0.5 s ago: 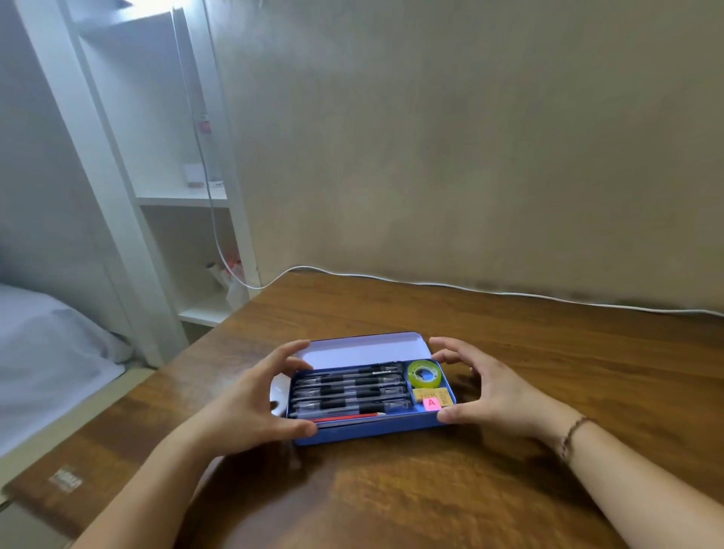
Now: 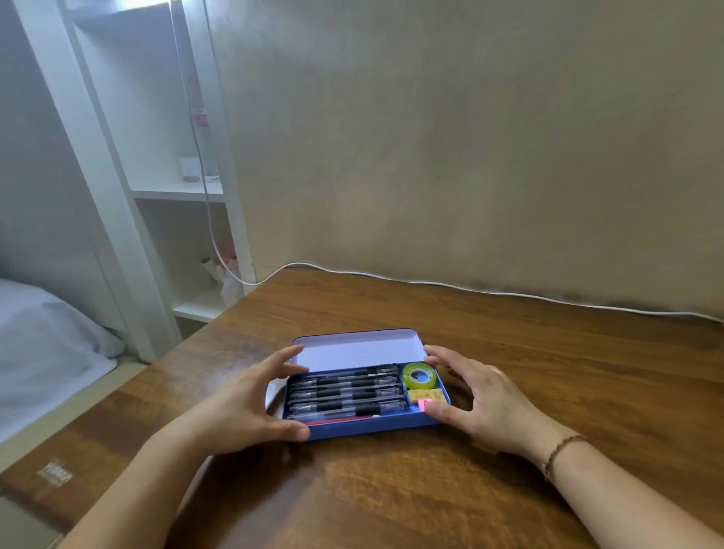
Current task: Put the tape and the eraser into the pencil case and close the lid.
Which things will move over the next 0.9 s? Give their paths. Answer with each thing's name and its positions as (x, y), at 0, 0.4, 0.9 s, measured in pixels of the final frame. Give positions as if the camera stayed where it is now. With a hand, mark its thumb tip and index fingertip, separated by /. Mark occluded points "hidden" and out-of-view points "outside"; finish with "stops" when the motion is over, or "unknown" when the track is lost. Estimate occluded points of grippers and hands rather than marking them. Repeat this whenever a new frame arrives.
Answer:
left hand: (310, 430)/(305, 341) (301, 334)/(292, 335) (321, 410)/(310, 408)
right hand: (422, 405)/(422, 345) (420, 324)/(423, 320) (432, 403)/(430, 399)

